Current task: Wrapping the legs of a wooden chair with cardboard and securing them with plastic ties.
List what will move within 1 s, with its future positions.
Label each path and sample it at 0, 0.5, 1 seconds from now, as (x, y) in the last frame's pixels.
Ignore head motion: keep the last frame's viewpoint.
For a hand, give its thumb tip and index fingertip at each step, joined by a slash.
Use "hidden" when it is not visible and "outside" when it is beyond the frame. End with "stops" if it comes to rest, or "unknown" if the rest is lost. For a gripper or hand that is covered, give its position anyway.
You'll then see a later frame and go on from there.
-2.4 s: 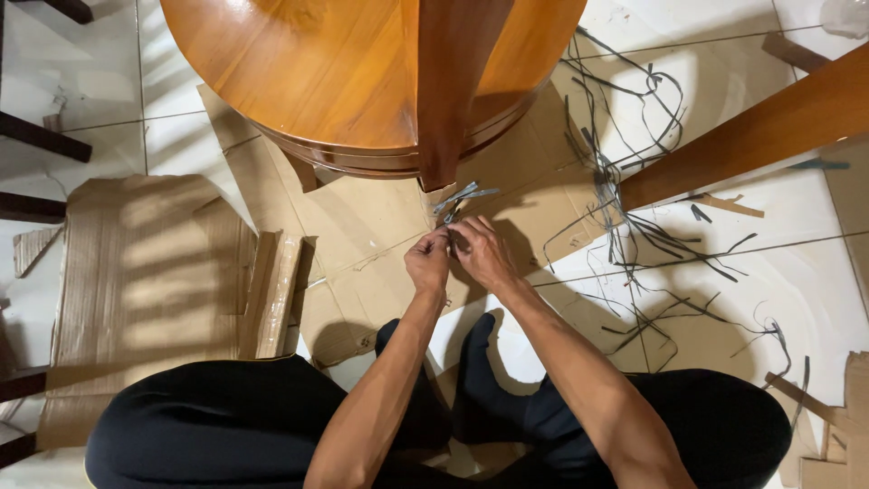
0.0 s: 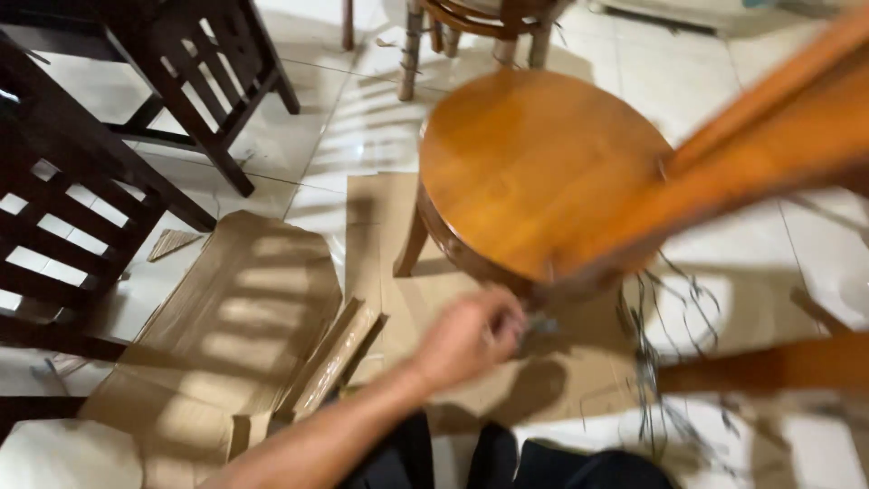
left hand: (520, 336)/(516, 329) (539, 424)/(542, 412) unknown

